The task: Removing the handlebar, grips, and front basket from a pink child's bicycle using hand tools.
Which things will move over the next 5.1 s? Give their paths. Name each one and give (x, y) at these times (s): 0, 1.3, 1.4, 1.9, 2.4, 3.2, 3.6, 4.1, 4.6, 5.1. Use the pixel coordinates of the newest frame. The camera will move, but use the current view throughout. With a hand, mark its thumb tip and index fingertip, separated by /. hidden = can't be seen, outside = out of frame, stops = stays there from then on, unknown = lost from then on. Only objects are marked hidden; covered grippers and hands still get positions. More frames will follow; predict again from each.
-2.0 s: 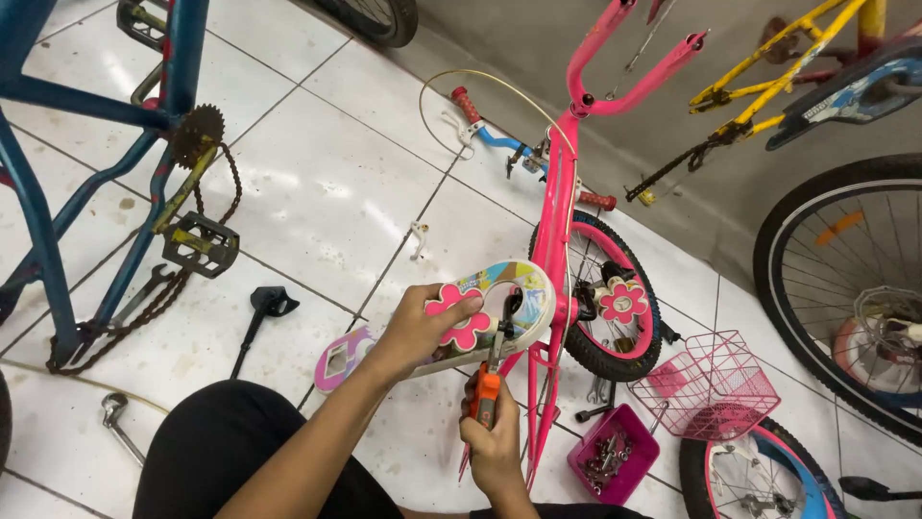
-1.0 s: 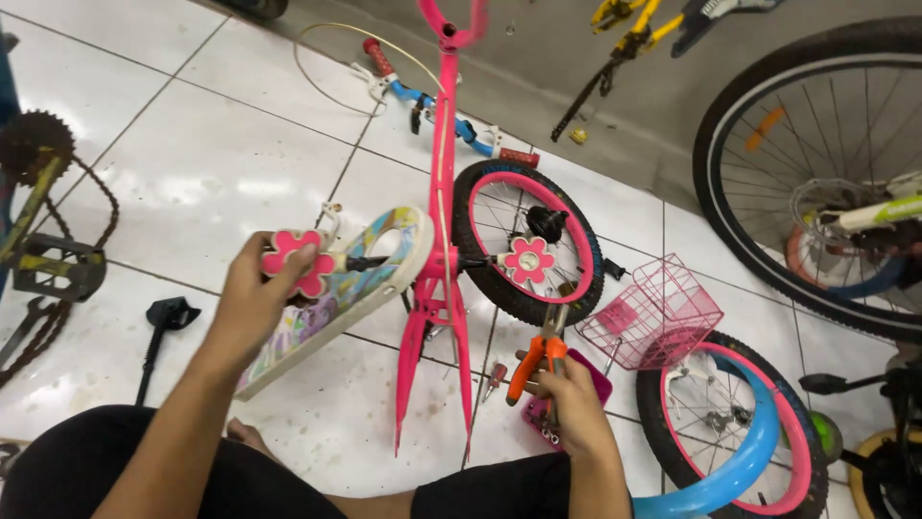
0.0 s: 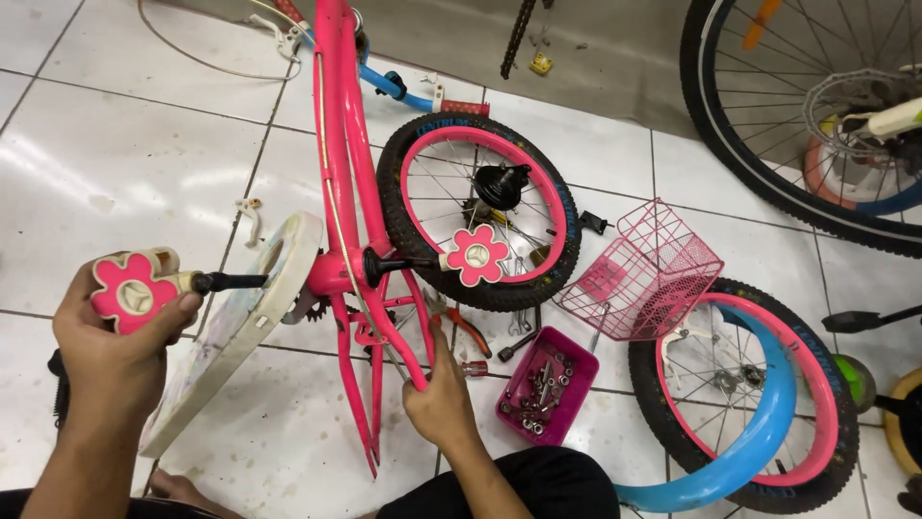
pink child's bicycle frame: (346, 202) (399, 206) (398, 202) (386, 186) (391, 179) (334, 149) (334, 160) (308, 170) (310, 171) (321, 164)
cartoon-printed chain guard: (238, 332) (291, 319) (296, 318) (311, 301) (320, 317) (235, 309) (235, 318) (216, 317) (237, 325) (259, 305)
left hand: (190, 306)/(142, 266) (309, 348)/(333, 292) (316, 339)/(318, 326) (314, 340)/(324, 304) (318, 369)/(311, 302) (275, 359)/(201, 245) (243, 382)/(242, 273) (245, 378)/(247, 237) (247, 359)/(235, 225) (291, 358)/(243, 233)
right hand: (417, 385)/(432, 323) (391, 383)/(386, 351) (389, 378)/(394, 332) (391, 347)/(400, 325) (382, 285)/(390, 279) (328, 285)/(341, 259) (257, 322)/(287, 252) (286, 348)/(257, 284) (252, 283)/(253, 255) (314, 267)/(307, 220)

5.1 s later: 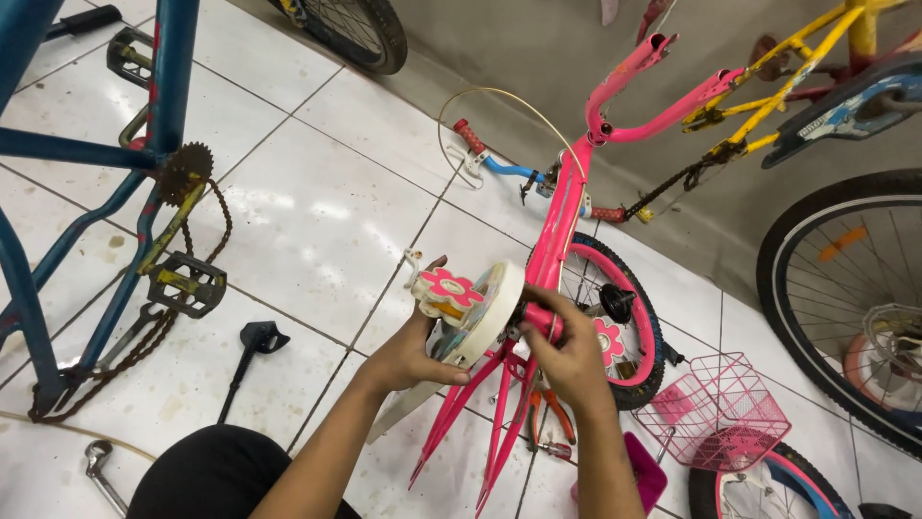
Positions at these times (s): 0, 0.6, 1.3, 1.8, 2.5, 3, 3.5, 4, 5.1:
pink child's bicycle frame: (549, 257) (540, 271) (523, 272) (519, 285) (517, 286) (477, 292) (469, 294) (476, 309) (462, 343)
cartoon-printed chain guard: (458, 343) (441, 329) (422, 318) (401, 334) (405, 313) (371, 303) (360, 318) (359, 346) (312, 347)
left hand: (466, 395)/(450, 280) (454, 371)/(437, 270) (457, 338)/(410, 275) (456, 436)/(477, 398) (459, 421)/(441, 377) (424, 408)/(392, 357) (380, 397)/(353, 337) (376, 413)/(362, 358) (353, 473)/(350, 417)
right hand: (523, 332)/(524, 293) (519, 298)/(515, 331) (497, 292)/(493, 318) (502, 296)/(494, 323) (495, 294)/(486, 308) (446, 304)/(441, 320) (410, 339)/(409, 319) (617, 337)/(608, 333) (582, 415)/(588, 403)

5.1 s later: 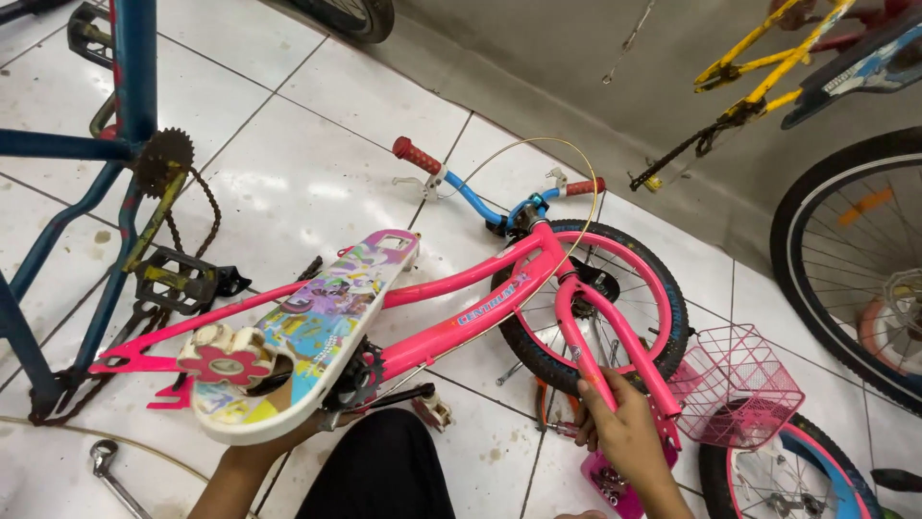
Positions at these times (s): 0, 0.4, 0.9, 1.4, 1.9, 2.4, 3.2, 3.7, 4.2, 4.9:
pink child's bicycle frame: (461, 320) (453, 324) (468, 313) (476, 311) (479, 305) (500, 312) (541, 338) (541, 335) (538, 344) (514, 353)
cartoon-printed chain guard: (310, 334) (321, 314) (332, 311) (318, 319) (321, 322) (354, 312) (401, 293) (408, 254) (415, 252) (403, 269)
left hand: (362, 453)/(354, 399) (317, 479)/(290, 414) (493, 339)/(457, 271) (501, 332)/(465, 274) (507, 326)/(469, 272) (535, 340)/(505, 263) (548, 373)/(576, 285) (523, 347)/(559, 299) (593, 374)/(594, 291) (668, 395)/(649, 336)
right hand: (585, 384)/(590, 372) (578, 389)/(573, 381) (580, 391)/(575, 382) (576, 393)/(579, 386) (536, 271)/(551, 288) (594, 259)/(603, 297) (675, 340)/(659, 361) (631, 386)/(621, 386) (606, 397)/(605, 395) (581, 414)/(601, 394)

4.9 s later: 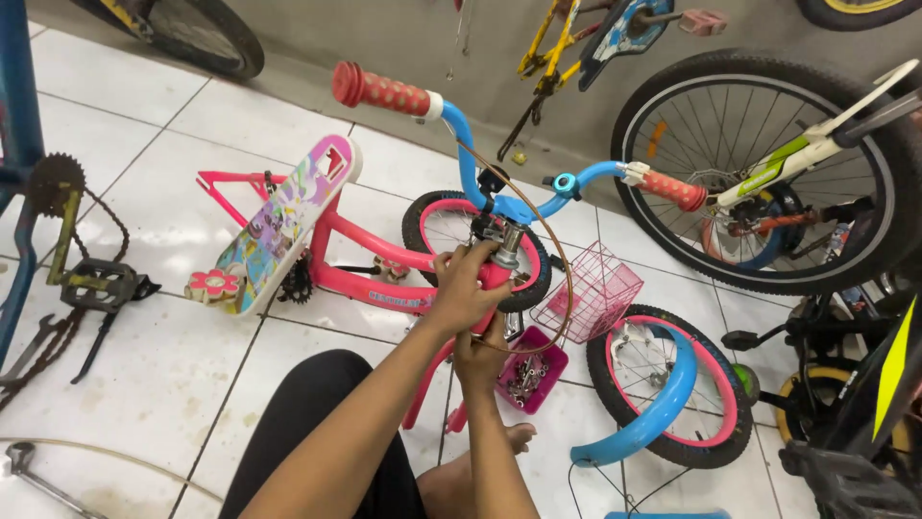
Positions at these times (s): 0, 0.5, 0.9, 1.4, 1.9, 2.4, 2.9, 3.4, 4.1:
pink child's bicycle frame: (396, 285) (382, 286) (367, 281) (368, 283) (391, 288) (397, 302) (419, 277) (419, 271) (434, 280)
cartoon-printed chain guard: (281, 228) (272, 220) (260, 216) (262, 217) (271, 219) (277, 238) (369, 140) (358, 153) (373, 198)
left hand: (516, 286)/(499, 249) (501, 304)/(492, 263) (498, 310)/(491, 269) (496, 317)/(489, 274) (456, 373)/(386, 318) (388, 247)/(366, 284) (414, 220)/(409, 242) (392, 226)/(369, 257) (362, 244)/(335, 180)
right hand: (462, 325)/(477, 308) (449, 347)/(471, 312) (549, 339)/(555, 347) (527, 208)/(524, 212) (508, 218)/(528, 215) (493, 227)/(534, 217) (478, 226)/(527, 208) (521, 234)/(555, 223) (587, 241)/(585, 230)

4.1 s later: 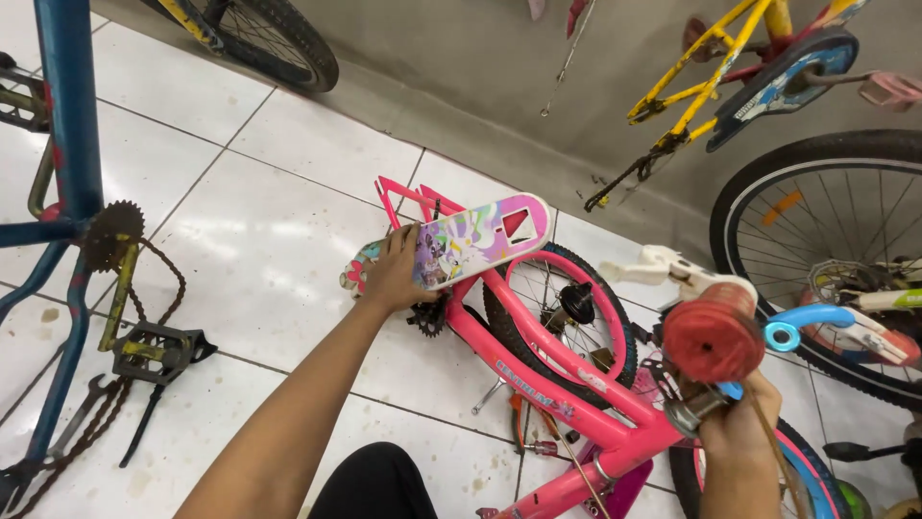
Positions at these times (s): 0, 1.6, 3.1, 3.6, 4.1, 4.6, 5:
pink child's bicycle frame: (533, 375) (539, 358) (539, 358) (539, 358) (539, 358) (536, 342) (542, 347)
cartoon-printed chain guard: (454, 248) (466, 292) (360, 259) (373, 258) (388, 262) (408, 264) (413, 266)
left hand: (436, 299)/(414, 224) (456, 343)/(434, 270) (408, 301)/(392, 264) (418, 305)/(404, 273) (508, 358)/(519, 326) (616, 429)/(611, 375) (623, 467)/(623, 381)
right hand: (730, 354)/(723, 336) (516, 433)/(531, 425) (406, 326)/(421, 319) (425, 330)/(436, 323) (532, 352)/(536, 342) (683, 383)/(686, 375) (680, 354)/(675, 350)

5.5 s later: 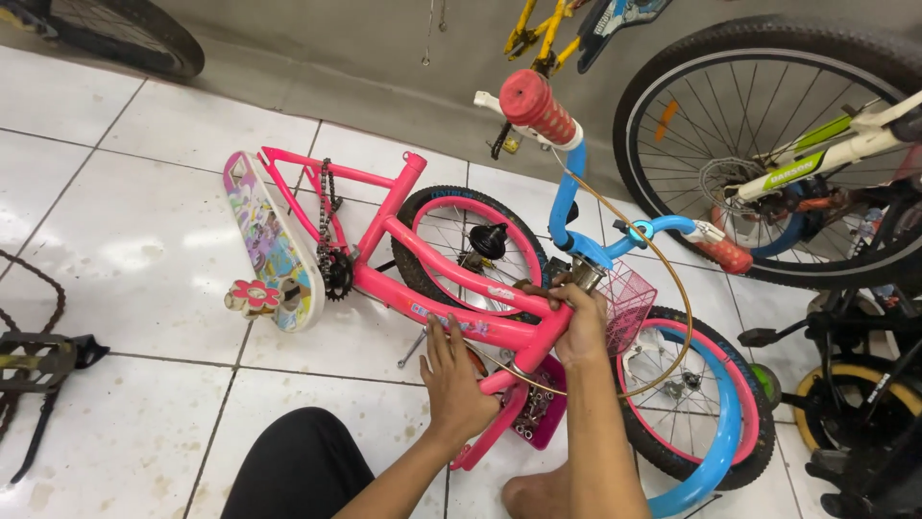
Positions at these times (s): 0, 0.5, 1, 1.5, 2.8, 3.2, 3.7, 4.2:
pink child's bicycle frame: (439, 306) (432, 310) (421, 295) (402, 295) (392, 296) (404, 296) (396, 289) (395, 293)
cartoon-printed chain guard: (274, 242) (255, 242) (269, 197) (235, 195) (233, 195) (246, 188) (247, 197) (266, 193)
left hand: (496, 389)/(451, 316) (474, 398)/(423, 335) (469, 385)/(437, 334) (443, 377)/(453, 386) (535, 398)/(466, 300) (532, 321)/(514, 274) (554, 315)/(520, 257) (543, 326)/(514, 295)
right hand: (557, 294)/(557, 283) (548, 304)/(543, 273) (516, 289)/(519, 265) (462, 320)/(524, 276) (584, 234)/(594, 228) (602, 244)/(613, 238) (602, 252)/(626, 233) (497, 277)/(529, 214)

